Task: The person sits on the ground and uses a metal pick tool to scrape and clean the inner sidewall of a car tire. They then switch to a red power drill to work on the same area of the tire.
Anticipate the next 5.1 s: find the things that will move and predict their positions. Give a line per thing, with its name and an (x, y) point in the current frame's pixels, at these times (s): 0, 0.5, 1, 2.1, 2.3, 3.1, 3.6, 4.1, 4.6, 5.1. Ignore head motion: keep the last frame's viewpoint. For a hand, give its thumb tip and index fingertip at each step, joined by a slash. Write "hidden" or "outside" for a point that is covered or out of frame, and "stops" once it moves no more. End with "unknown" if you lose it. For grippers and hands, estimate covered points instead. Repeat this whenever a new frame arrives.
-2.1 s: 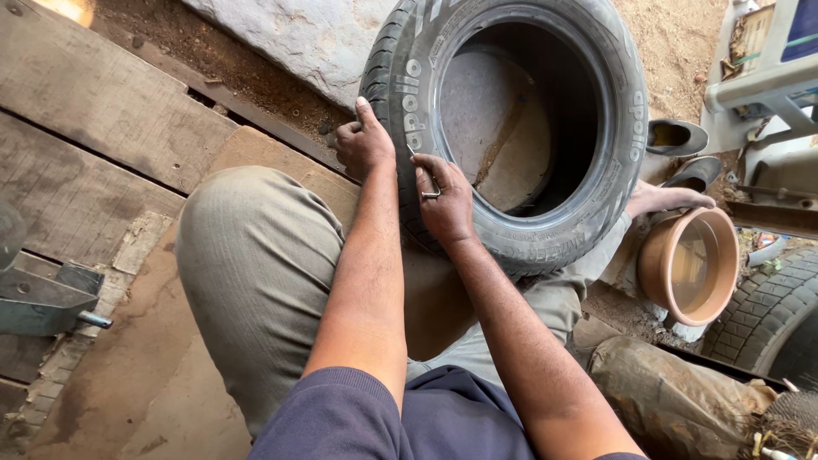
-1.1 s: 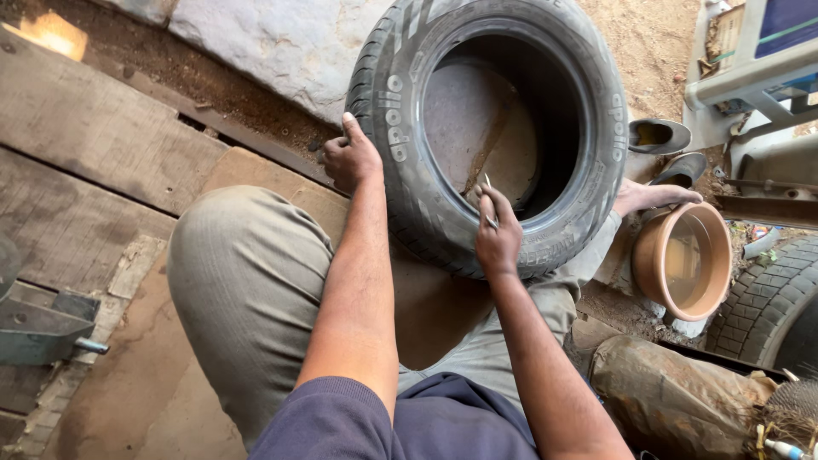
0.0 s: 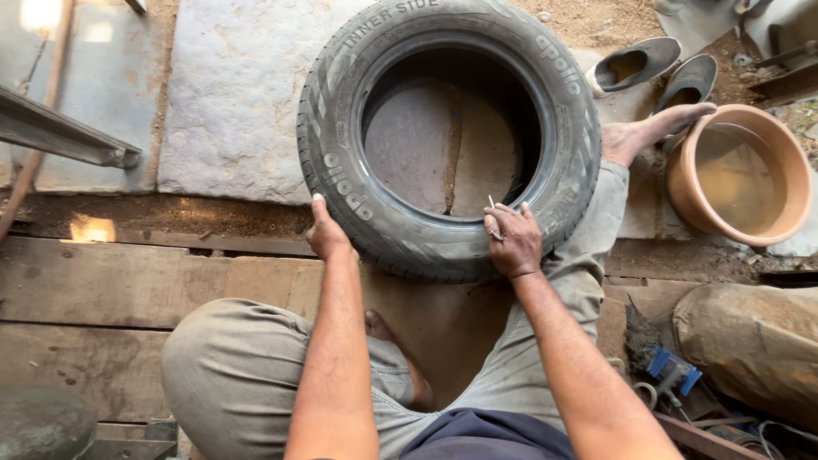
black Apollo car tire: (449, 133) (458, 132) (454, 135) (430, 130) (417, 128) (389, 133) stops
thin metal pick tool: (493, 218) (502, 218) (520, 207) (475, 182) (409, 199) (375, 212) (401, 217) (364, 212) (375, 205) (352, 202)
left hand: (314, 194)/(326, 211) (445, 198)/(407, 204) (454, 207)/(416, 222) (312, 167)/(282, 184) (312, 165)/(291, 185) (305, 163)/(285, 175) stops
right hand: (488, 217)/(486, 211) (495, 216)/(495, 210) (516, 209)/(513, 202) (474, 177)/(474, 163) (401, 193)/(395, 184) (366, 202)/(360, 204) (392, 210)/(386, 209) (352, 210)/(348, 207) (361, 200)/(357, 196) (339, 200)/(336, 197)

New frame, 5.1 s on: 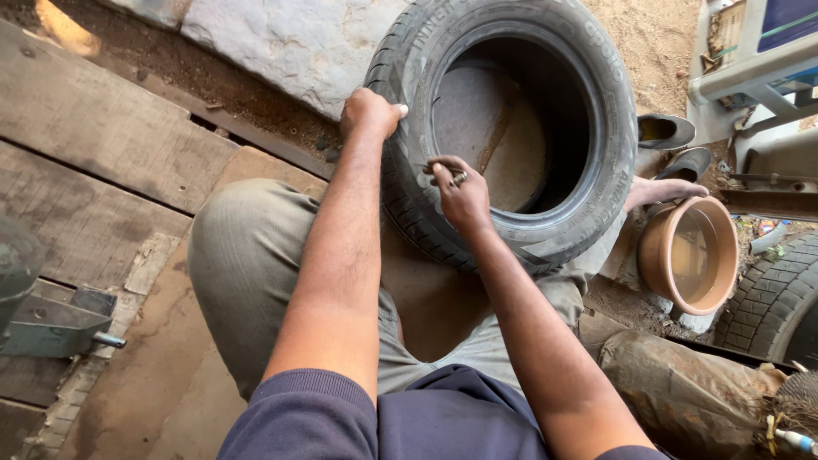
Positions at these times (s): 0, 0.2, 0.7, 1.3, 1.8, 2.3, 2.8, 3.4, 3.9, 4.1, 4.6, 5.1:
thin metal pick tool: (444, 174) (448, 182) (442, 189) (444, 190) (448, 191) (446, 185) (445, 174) (456, 177) (457, 172) (460, 164) (470, 186) (454, 155)
left hand: (406, 110)/(377, 111) (406, 110)/(377, 112) (408, 111)/(377, 110) (404, 130)/(368, 112) stops
right hand: (435, 167)/(428, 161) (446, 175)/(439, 173) (435, 179)/(428, 175) (440, 182)/(432, 178) (441, 181)/(433, 178) (438, 176)/(430, 173) (435, 166)/(428, 163) (448, 170)/(439, 167) (450, 165)/(440, 163) (453, 159)/(442, 157) (462, 180)/(454, 176) (454, 153)/(443, 147)

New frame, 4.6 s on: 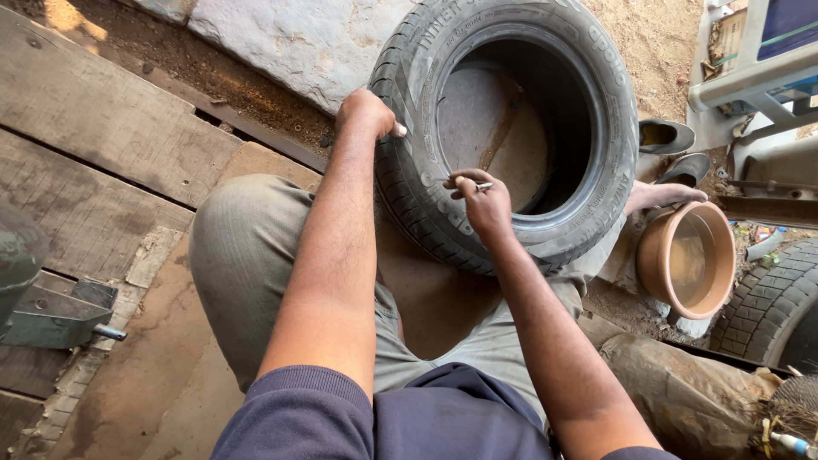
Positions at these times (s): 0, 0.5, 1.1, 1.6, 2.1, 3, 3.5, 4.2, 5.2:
thin metal pick tool: (468, 187) (452, 156) (475, 177) (483, 189) (430, 164) (440, 174) (439, 171) (451, 155) (446, 164)
left hand: (405, 129)/(370, 115) (404, 133)/(370, 118) (400, 132)/(369, 116) (402, 133)/(368, 114) (400, 132)/(368, 117) (403, 128)/(368, 114) (403, 127)/(368, 114) (404, 128)/(369, 117) (395, 88)/(368, 104)
right hand: (461, 180)/(452, 177) (453, 153)/(442, 148) (468, 172)/(459, 169) (476, 186)/(467, 188) (429, 162)/(419, 154) (443, 174)/(430, 172) (442, 173)/(429, 172) (452, 158)/(438, 155) (446, 170)/(439, 151)

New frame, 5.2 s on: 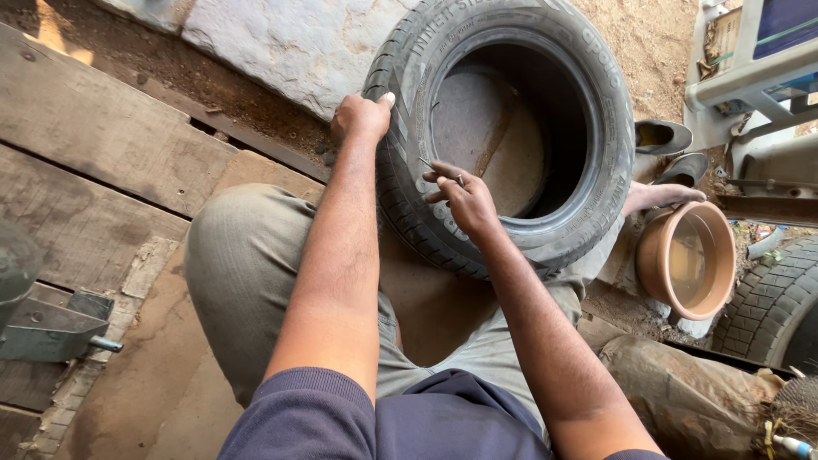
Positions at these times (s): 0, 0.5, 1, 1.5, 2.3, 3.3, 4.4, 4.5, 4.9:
thin metal pick tool: (442, 171) (434, 154) (435, 132) (433, 176) (426, 174) (433, 126) (430, 179) (437, 161) (432, 160)
left hand: (391, 98)/(365, 113) (391, 95)/(366, 110) (390, 95)/(359, 106) (387, 99)/(360, 111) (377, 108)/(364, 108) (383, 107)/(363, 108) stops
right hand: (443, 177)/(436, 159) (443, 162)/(430, 149) (440, 138)/(428, 126) (444, 177)/(428, 173) (437, 173)/(422, 170) (439, 133)/(426, 122) (440, 180)/(424, 173) (440, 165)/(426, 158) (432, 166)/(421, 156)

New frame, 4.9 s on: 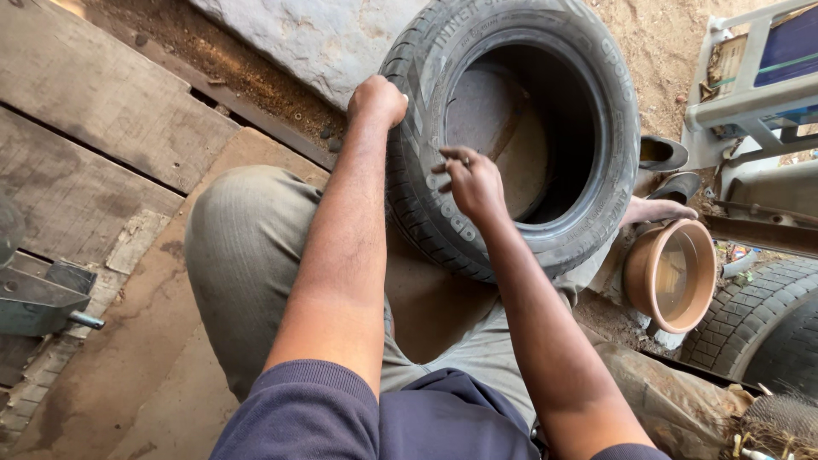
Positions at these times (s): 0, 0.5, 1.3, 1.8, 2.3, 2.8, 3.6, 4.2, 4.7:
black Apollo car tire: (510, 135) (510, 133) (511, 132) (513, 135) (518, 139) (525, 141) (538, 151) (544, 145) (532, 145)
thin metal pick tool: (451, 156) (446, 124) (448, 143) (450, 145) (481, 190) (523, 221) (526, 227) (520, 179) (487, 140)
left hand: (403, 99)/(384, 95) (405, 95)/(383, 94) (404, 96)/(383, 93) (407, 97)/(386, 92) (405, 100)/(383, 89) (394, 101)/(383, 87) (438, 102)/(429, 52) (442, 101)/(427, 36) (440, 94)/(413, 29)
right hand: (452, 162)/(440, 151) (449, 131)/(439, 120) (456, 150)/(443, 140) (450, 151)/(441, 134) (483, 193)/(477, 177) (515, 229)/(518, 216) (519, 238)/(523, 225) (493, 193)/(514, 169) (484, 155)/(500, 124)

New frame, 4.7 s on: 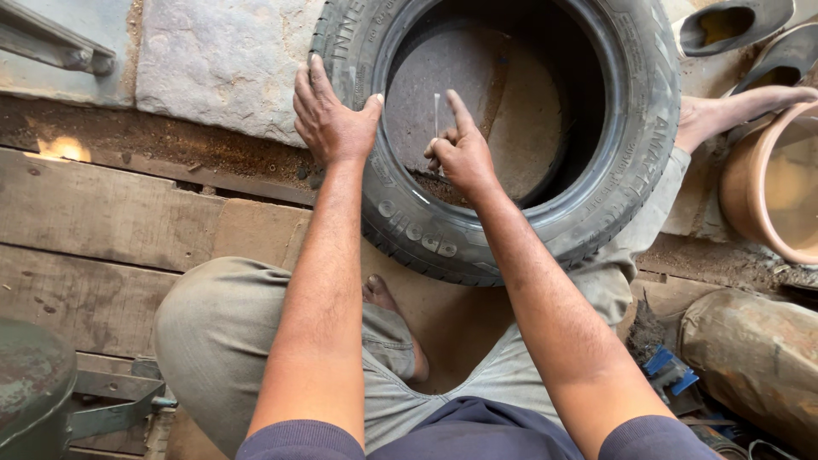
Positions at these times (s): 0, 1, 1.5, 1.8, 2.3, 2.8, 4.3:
thin metal pick tool: (437, 128) (401, 117) (400, 112) (400, 109) (399, 106) (399, 105) (394, 111)
left hand: (374, 100)/(309, 55) (350, 80)/(314, 60) (349, 80)/(314, 60) (350, 80)/(316, 61) (350, 82)/(316, 62) (351, 81)/(315, 61) (388, 112)/(311, 58)
right hand: (438, 145)/(447, 103) (400, 121)/(404, 121) (399, 114)/(405, 115) (399, 113)/(400, 107) (399, 108)/(400, 106) (396, 107)/(407, 106) (392, 109)/(409, 137)

